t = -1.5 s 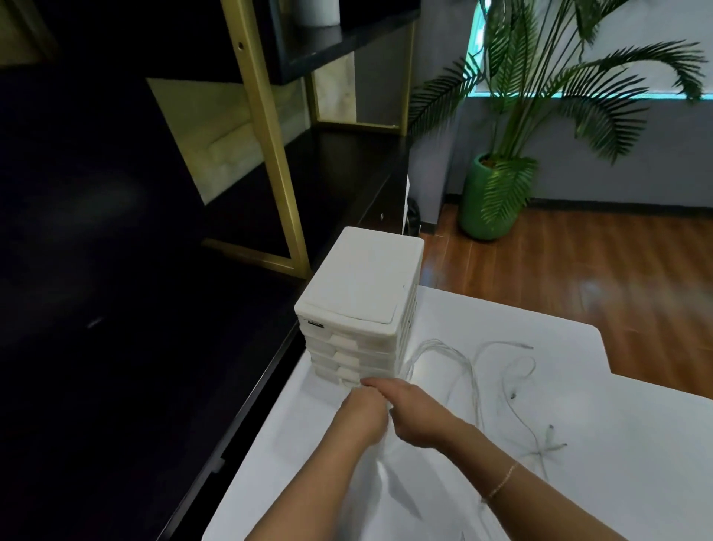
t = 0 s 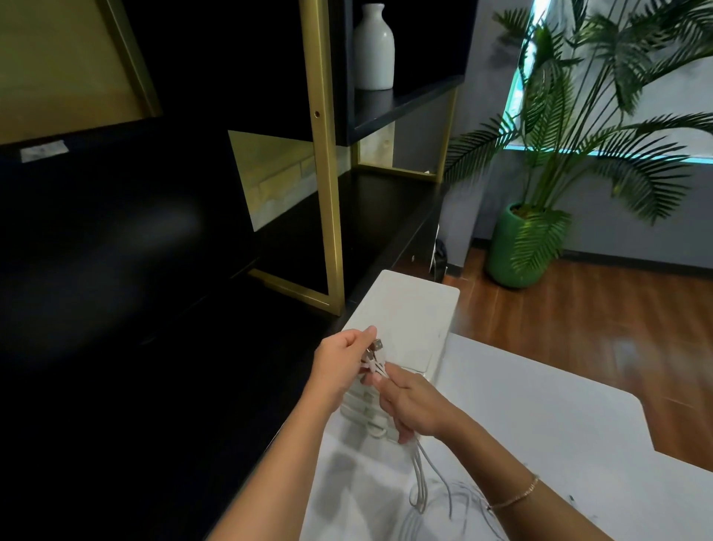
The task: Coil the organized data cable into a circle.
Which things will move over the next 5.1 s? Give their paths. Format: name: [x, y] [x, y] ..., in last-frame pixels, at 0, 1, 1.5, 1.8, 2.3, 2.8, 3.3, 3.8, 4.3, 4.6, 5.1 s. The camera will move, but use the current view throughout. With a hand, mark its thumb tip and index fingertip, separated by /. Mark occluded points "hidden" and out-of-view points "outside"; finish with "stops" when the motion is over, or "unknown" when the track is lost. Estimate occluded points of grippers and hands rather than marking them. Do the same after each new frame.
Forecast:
bundle of white USB cables: [419, 463] [419, 461] [440, 460] [439, 450] [415, 443] [407, 454] [399, 452] [402, 451] [399, 448] [413, 461] [388, 451]
left hand: [374, 326]/[378, 351] [350, 311]/[369, 323] [386, 320]/[394, 324] [348, 325]/[353, 322] [356, 342]/[373, 336] [382, 341]/[358, 323] [347, 315]/[364, 347] [356, 312]/[378, 329] [338, 306]/[355, 332] [311, 301]/[331, 311] [312, 310]/[332, 319]
right hand: [368, 368]/[368, 389] [366, 362]/[369, 395] [374, 371]/[378, 399] [396, 365]/[387, 379] [375, 365]/[374, 387] [362, 365]/[346, 361] [356, 368]/[359, 387] [356, 358]/[357, 389] [348, 353]/[353, 383] [351, 366]/[355, 405] [343, 408]/[336, 425]

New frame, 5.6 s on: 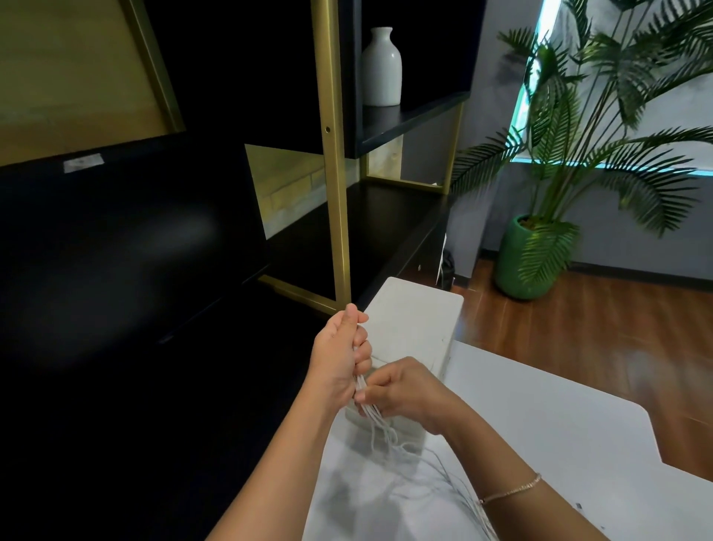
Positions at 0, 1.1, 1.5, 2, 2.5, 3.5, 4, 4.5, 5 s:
bundle of white USB cables: [392, 438] [426, 463] [447, 454] [458, 455] [452, 448] [421, 450] [473, 435] [462, 437] [464, 436]
left hand: [351, 304]/[365, 319] [314, 311]/[333, 321] [354, 336]/[364, 329] [410, 353]/[407, 402] [399, 376]/[382, 407] [393, 363]/[365, 387] [402, 358]/[397, 395] [397, 335]/[396, 367] [385, 329]/[417, 353]
right hand: [353, 398]/[360, 409] [368, 378]/[365, 405] [377, 386]/[381, 412] [396, 400]/[408, 419] [404, 399]/[399, 408] [407, 404]/[399, 391] [408, 354]/[422, 384] [427, 340]/[430, 377] [425, 345]/[414, 376]

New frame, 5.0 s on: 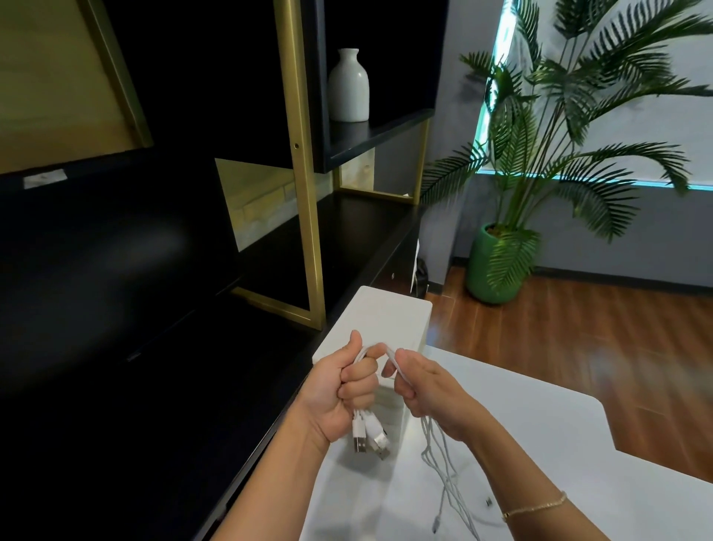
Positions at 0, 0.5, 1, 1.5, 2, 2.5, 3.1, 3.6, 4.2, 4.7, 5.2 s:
bundle of white USB cables: [429, 429] [389, 404] [381, 396] [408, 397] [417, 386] [418, 407] [424, 407] [403, 389] [395, 400] [409, 394] [439, 416]
left hand: [355, 333]/[384, 353] [353, 336]/[379, 340] [380, 341]/[402, 353] [402, 351]/[403, 353] [425, 338]/[434, 395] [407, 338]/[403, 382] [405, 340]/[421, 371] [378, 320]/[421, 331] [392, 340]/[417, 352] [417, 348]/[425, 365] [451, 364]/[455, 412]
right hand: [393, 347]/[383, 377] [377, 382]/[396, 409] [401, 399]/[396, 396] [394, 403]/[402, 410] [410, 367]/[422, 364] [406, 324]/[436, 366] [418, 317]/[435, 364] [412, 350]/[401, 378] [416, 414]/[410, 399] [416, 417]/[405, 368] [431, 401]/[448, 408]

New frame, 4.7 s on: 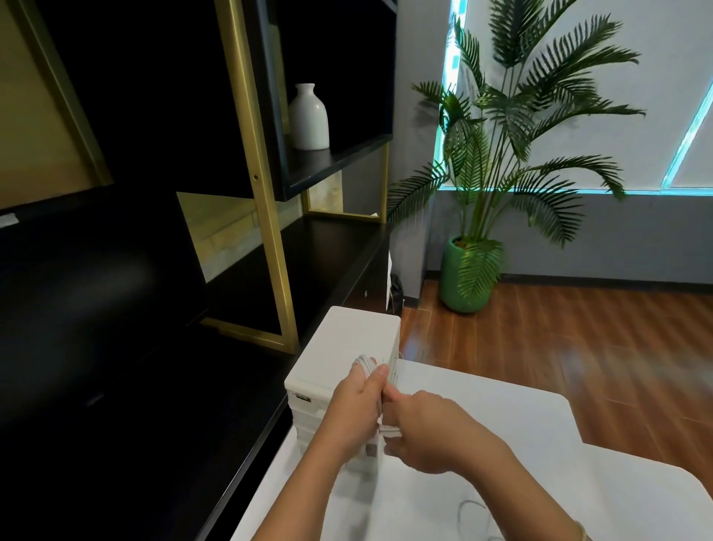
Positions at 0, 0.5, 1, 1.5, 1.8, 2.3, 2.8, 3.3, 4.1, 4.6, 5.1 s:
bundle of white USB cables: [377, 407] [403, 426] [417, 405] [413, 411] [411, 408] [404, 418] [410, 421] [407, 426] [402, 420] [406, 411] [386, 400]
left hand: [381, 361]/[390, 377] [412, 374]/[419, 420] [409, 360]/[414, 429] [413, 373]/[402, 415] [404, 358]/[400, 404] [412, 362]/[411, 401] [395, 356]/[396, 398] [388, 363]/[384, 403] [385, 352]/[383, 397] [383, 352]/[402, 379] [356, 346]/[371, 373]
right hand: [383, 429]/[371, 382] [394, 411]/[410, 416] [397, 349]/[410, 355] [400, 353]/[402, 366] [400, 343]/[393, 381] [415, 336]/[420, 373] [403, 339]/[402, 383] [401, 342]/[394, 385] [406, 348]/[403, 381] [411, 348]/[396, 383] [405, 395]/[389, 402]

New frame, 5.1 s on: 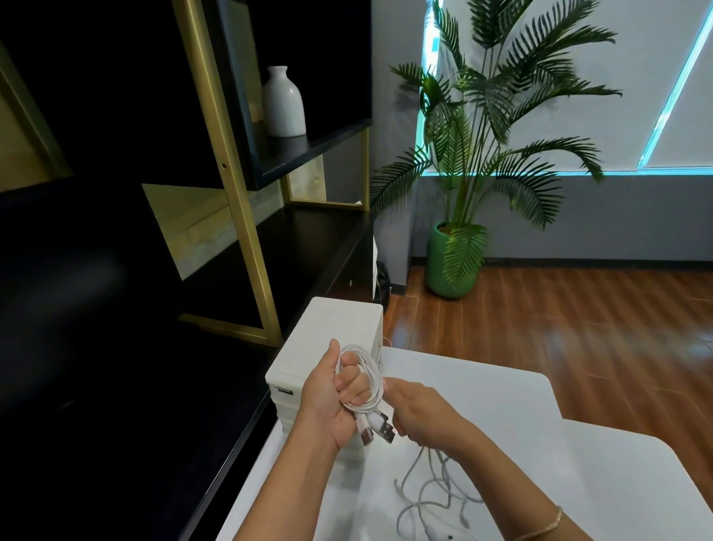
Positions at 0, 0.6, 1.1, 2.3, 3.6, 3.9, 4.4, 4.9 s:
bundle of white USB cables: [365, 390] [372, 421] [391, 402] [405, 412] [384, 405] [390, 410] [396, 402] [392, 399]
left hand: [333, 337]/[347, 364] [374, 347]/[381, 371] [404, 370]/[392, 392] [403, 396]/[369, 414] [389, 391]/[354, 404] [395, 388]/[362, 409] [411, 380]/[378, 417] [412, 397]/[384, 427]
right hand: [384, 385]/[368, 391] [387, 424]/[389, 420] [397, 422]/[396, 417] [450, 383]/[449, 364] [455, 361]/[462, 340] [426, 380]/[453, 358] [383, 408]/[375, 398] [400, 402]/[379, 384]

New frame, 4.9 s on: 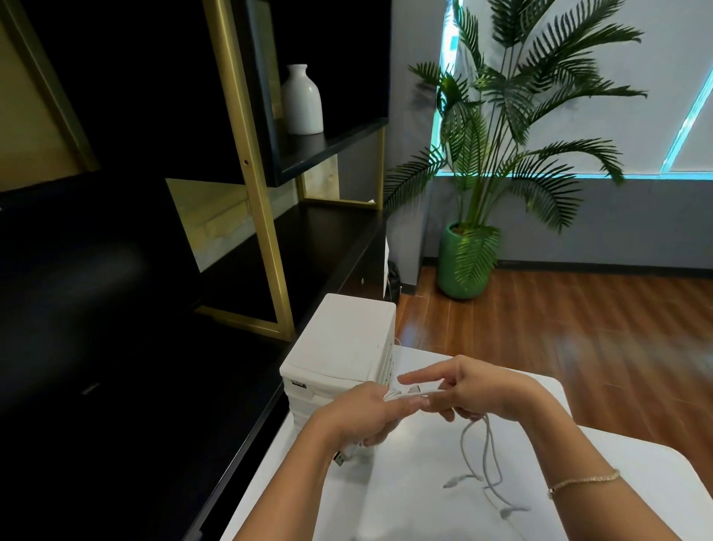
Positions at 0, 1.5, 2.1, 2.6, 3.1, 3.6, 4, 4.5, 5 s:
bundle of white USB cables: [407, 396] [406, 398] [393, 382] [389, 402] [395, 398] [428, 431] [431, 424] [426, 412] [437, 399]
left hand: [427, 396]/[398, 423] [395, 336]/[411, 377] [361, 330]/[396, 347] [382, 344]/[406, 359] [411, 373]/[410, 413] [420, 357]/[436, 440] [466, 424]/[431, 437] [454, 413]/[436, 410] [437, 369]/[429, 358]
right hand: [415, 400]/[394, 381] [412, 332]/[406, 373] [406, 362]/[395, 390] [408, 419]/[416, 443] [415, 397]/[425, 405] [421, 385]/[416, 389] [417, 374]/[415, 390] [419, 367]/[414, 384] [423, 375]/[413, 389]

